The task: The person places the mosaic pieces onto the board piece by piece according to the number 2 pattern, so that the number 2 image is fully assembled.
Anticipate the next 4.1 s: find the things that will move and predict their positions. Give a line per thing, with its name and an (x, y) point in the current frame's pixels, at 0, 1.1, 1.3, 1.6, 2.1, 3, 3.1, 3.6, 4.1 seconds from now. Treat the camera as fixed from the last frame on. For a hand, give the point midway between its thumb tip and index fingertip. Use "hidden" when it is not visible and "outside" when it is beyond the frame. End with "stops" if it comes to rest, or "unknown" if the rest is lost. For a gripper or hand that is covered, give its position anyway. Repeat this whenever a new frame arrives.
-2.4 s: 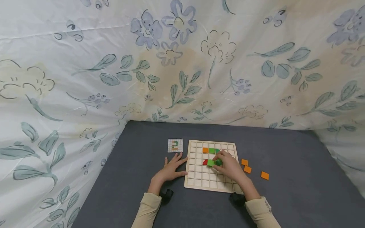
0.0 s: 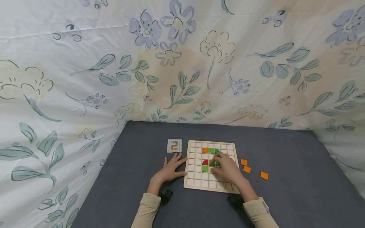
right hand: (212, 169) (234, 160) (239, 160) (244, 161) (249, 163) stops

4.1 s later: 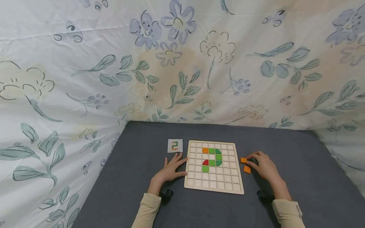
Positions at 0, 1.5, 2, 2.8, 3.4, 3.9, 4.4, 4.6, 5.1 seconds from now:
orange square tile: (244, 160) (232, 159) (223, 162) (212, 168) (207, 174) (205, 176) stops
right hand: (249, 162) (236, 161) (228, 164) (216, 170) (210, 176) (210, 178) (210, 179) (211, 178) (218, 173)

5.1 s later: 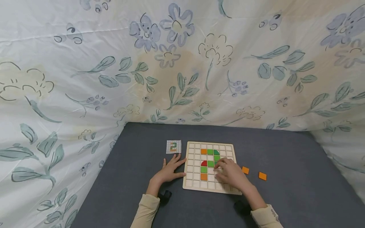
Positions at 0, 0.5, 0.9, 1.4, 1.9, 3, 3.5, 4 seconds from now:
orange square tile: (246, 170) (246, 170) (246, 170) (246, 170) (246, 170) (242, 165) (234, 164) (226, 167)
right hand: (216, 174) (228, 168) (236, 166) (243, 170) (249, 173) (246, 169) (239, 167) (230, 169)

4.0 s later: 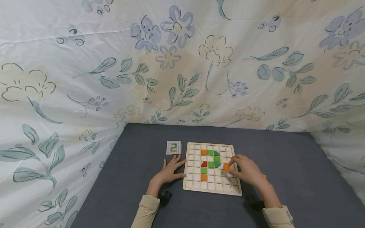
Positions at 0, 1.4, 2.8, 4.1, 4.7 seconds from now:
orange square tile: (226, 167) (212, 179) stops
right hand: (230, 170) (214, 181) (215, 181) (241, 176) (252, 178)

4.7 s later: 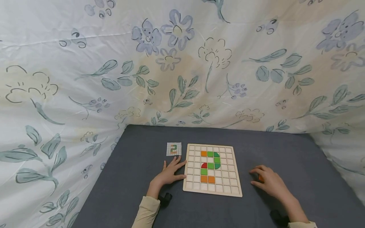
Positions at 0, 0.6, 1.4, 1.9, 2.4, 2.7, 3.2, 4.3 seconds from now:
orange square tile: (261, 178) (261, 178) (262, 177) (258, 175) (250, 173) (245, 172) (237, 172) (222, 178)
right hand: (252, 179) (261, 181) (268, 182) (263, 181) (255, 177) (250, 175) (242, 175) (227, 182)

